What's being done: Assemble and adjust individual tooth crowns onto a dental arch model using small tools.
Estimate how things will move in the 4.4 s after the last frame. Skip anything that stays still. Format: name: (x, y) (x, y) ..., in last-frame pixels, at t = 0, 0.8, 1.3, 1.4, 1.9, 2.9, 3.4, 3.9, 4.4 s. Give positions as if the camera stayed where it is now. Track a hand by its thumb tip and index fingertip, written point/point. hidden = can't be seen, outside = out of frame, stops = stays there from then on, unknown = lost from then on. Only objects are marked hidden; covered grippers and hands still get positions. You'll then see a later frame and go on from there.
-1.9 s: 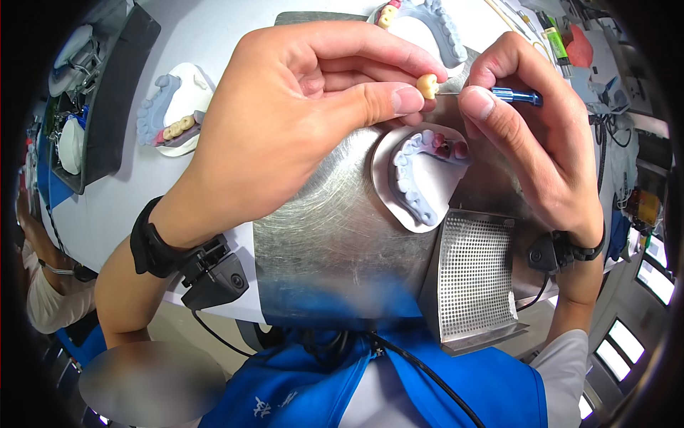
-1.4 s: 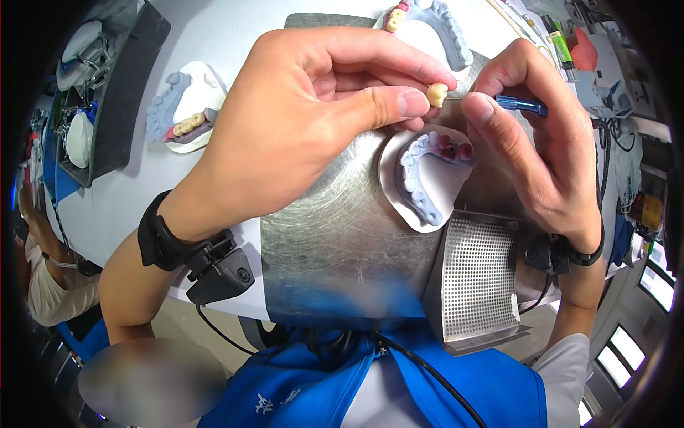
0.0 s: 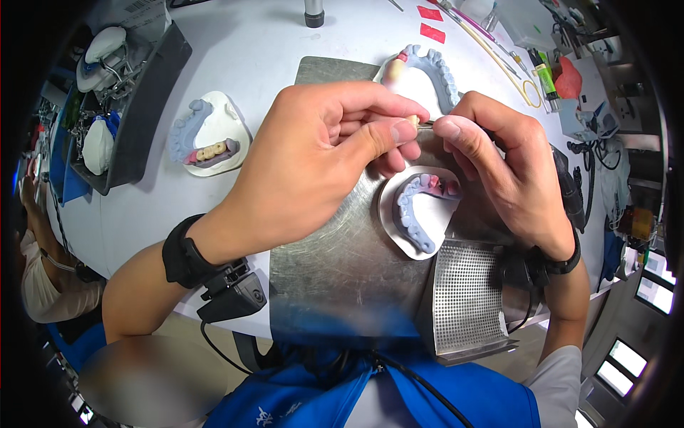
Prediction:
small blue-handled screwdriver: (430, 125) (460, 122) hidden hidden hidden hidden hidden (462, 132) (469, 132)
left hand: (411, 127)/(425, 116) (418, 126)/(426, 129) (431, 126)/(431, 168) (433, 128)/(432, 173) (408, 115)/(410, 135) (414, 108)/(414, 152) (418, 121)/(424, 110) (419, 134)/(426, 121) (409, 130)/(420, 106)
right hand: (451, 126)/(457, 141) (457, 117)/(458, 132) (491, 129)/(490, 130) (501, 133)/(499, 131) (473, 111)/(470, 148) (474, 121)/(475, 122) (475, 104)/(479, 161) (457, 143)/(465, 125) (460, 138)/(461, 138)

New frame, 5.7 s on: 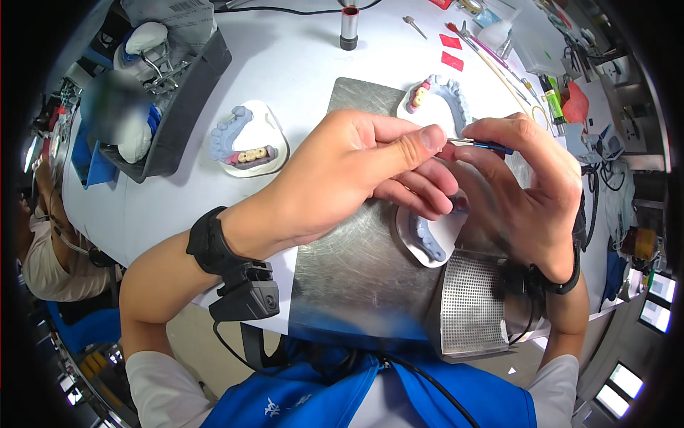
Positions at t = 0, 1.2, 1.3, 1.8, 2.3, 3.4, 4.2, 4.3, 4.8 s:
small blue-handled screwdriver: (480, 144) (472, 131) (471, 130) (448, 139) (458, 139) (460, 146) (462, 144) (461, 143) (457, 140)
left hand: (439, 127)/(451, 159) (439, 133)/(439, 160) (435, 122)/(443, 149) (430, 151)/(441, 130) (427, 150)/(439, 131) (427, 155)/(440, 137) (427, 149)/(438, 135) stops
right hand: (473, 155)/(478, 141) (482, 131)/(486, 155) (476, 119)/(473, 127) (461, 135)/(466, 142) (472, 125)/(466, 161) (465, 152)/(465, 146) (457, 151)/(460, 127) (457, 153)/(463, 123) (461, 148)/(460, 128)

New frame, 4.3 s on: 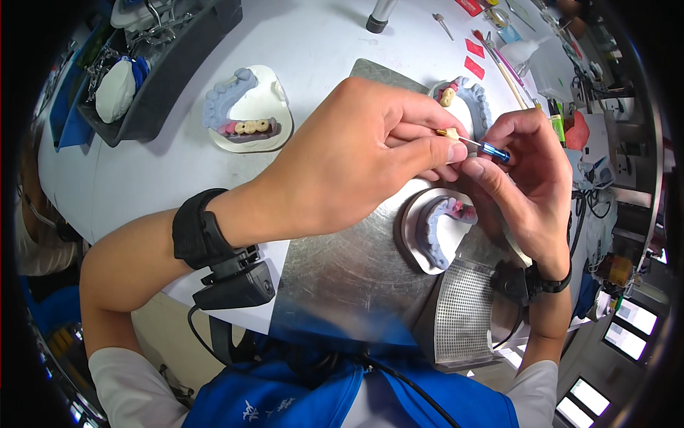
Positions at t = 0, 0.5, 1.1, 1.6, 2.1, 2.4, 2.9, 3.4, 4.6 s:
ivory tooth crown: (452, 134) (450, 137) (456, 139) (452, 133) (475, 145) (504, 155) (495, 199) hidden hidden
small blue-handled screwdriver: (485, 149) (482, 145) (487, 147) (493, 150) (503, 183) (504, 181) (506, 177) (506, 177) (537, 253)
small metal implant abutment: (440, 132) (438, 135) hidden hidden hidden hidden (478, 151) (476, 116) (496, 223)
blue dental arch model with pink implant sockets: (439, 229) (439, 229) (439, 229) (439, 229) (439, 229) (439, 229) (439, 229) (411, 210) (404, 170)
left hand: (451, 148)/(460, 134) (448, 149)/(462, 135) (450, 131)/(472, 136) (442, 121)/(459, 132) (467, 133)/(475, 144) (499, 140)/(496, 155) (479, 149)/(489, 153) (471, 127)/(486, 111) (496, 215)/(494, 209)
right hand: (477, 157)/(487, 128) (483, 154)/(483, 133) (484, 160)/(484, 147) (492, 164)/(499, 148) (516, 194)/(521, 174) (502, 177)/(512, 143) (502, 209)/(502, 191) (438, 234)/(450, 186) (531, 258)/(544, 243)

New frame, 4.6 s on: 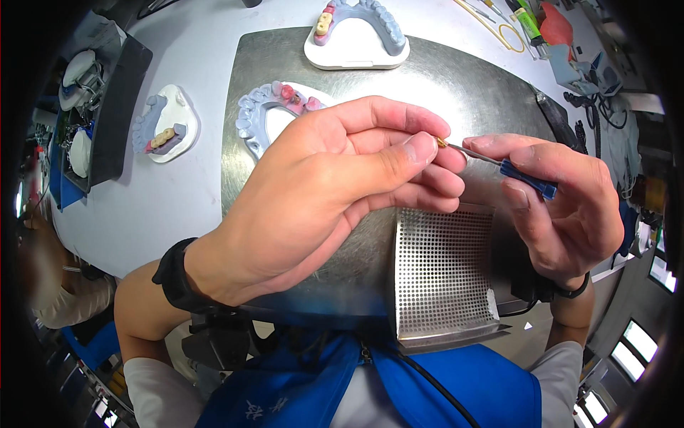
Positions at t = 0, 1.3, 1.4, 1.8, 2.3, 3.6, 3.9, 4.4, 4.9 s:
small blue-handled screwdriver: (507, 168) (512, 159) (506, 158) (504, 159) (495, 155) (490, 148) stops
small metal implant abutment: (440, 142) (443, 161) stops
left hand: (422, 129)/(440, 127) (429, 155)/(453, 147) (431, 155)/(453, 149) (429, 154)/(457, 148) (427, 151)/(449, 146) (426, 158)/(449, 154) (426, 158)/(448, 154) unknown
right hand: (518, 182)/(524, 154) (545, 165)/(521, 126) (540, 165)/(518, 124) (536, 163)/(517, 126) (517, 134)/(499, 168) (500, 133)/(491, 157) (503, 127)/(495, 151) (499, 130)/(495, 164) (512, 117)/(501, 157)

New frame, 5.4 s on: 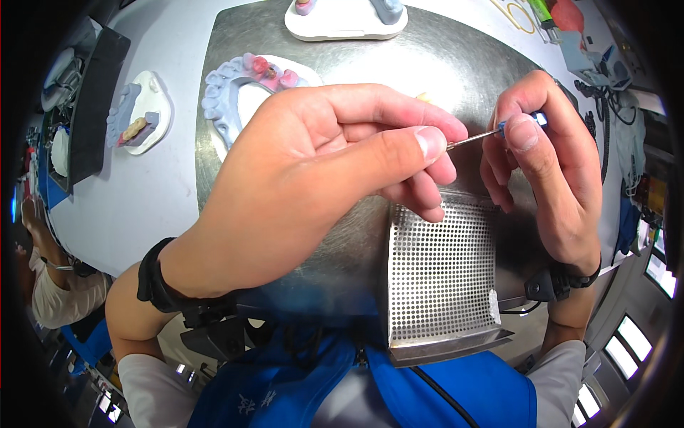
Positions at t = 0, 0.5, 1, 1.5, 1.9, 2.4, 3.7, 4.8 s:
small blue-handled screwdriver: (500, 128) (496, 126) (506, 121) (503, 130) (502, 130) (479, 138) (517, 134) (517, 144)
left hand: (424, 134)/(449, 132) (422, 127)/(448, 122) (423, 130)/(449, 125) (425, 129)/(451, 128) (425, 132)/(452, 130) (427, 136)/(446, 115) (440, 154)/(444, 140) (438, 146)/(437, 146)
right hand: (534, 97)/(500, 133) (512, 117)/(499, 127) (517, 123)/(507, 119) (520, 125)/(509, 132) (515, 109)/(505, 141) (521, 102)/(501, 144) (482, 140)/(484, 146) (471, 156)/(473, 143)

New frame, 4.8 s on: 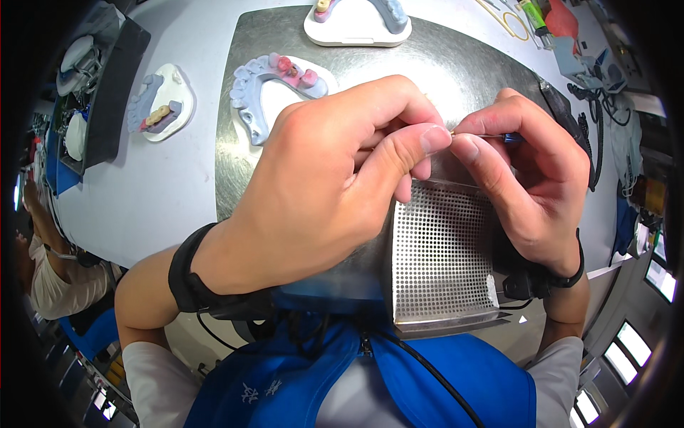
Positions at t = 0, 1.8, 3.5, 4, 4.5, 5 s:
small metal implant abutment: (451, 134) (280, 9) (332, 64) (336, 63) (340, 62) (343, 61)
blue dental arch model with pink implant sockets: (278, 97) (278, 97) (282, 107) (271, 119) (269, 117) (278, 112)
left hand: (437, 138)/(436, 140) (225, 8)/(293, 38) (295, 141)/(290, 53) (291, 136)/(263, 76) (292, 131)/(268, 75) (300, 129)/(271, 73)
right hand: (466, 148)/(467, 137) (306, 32)/(289, 3) (362, 65)/(346, 53) (376, 59)/(360, 47) (371, 58)/(365, 46) (380, 57)/(355, 49)

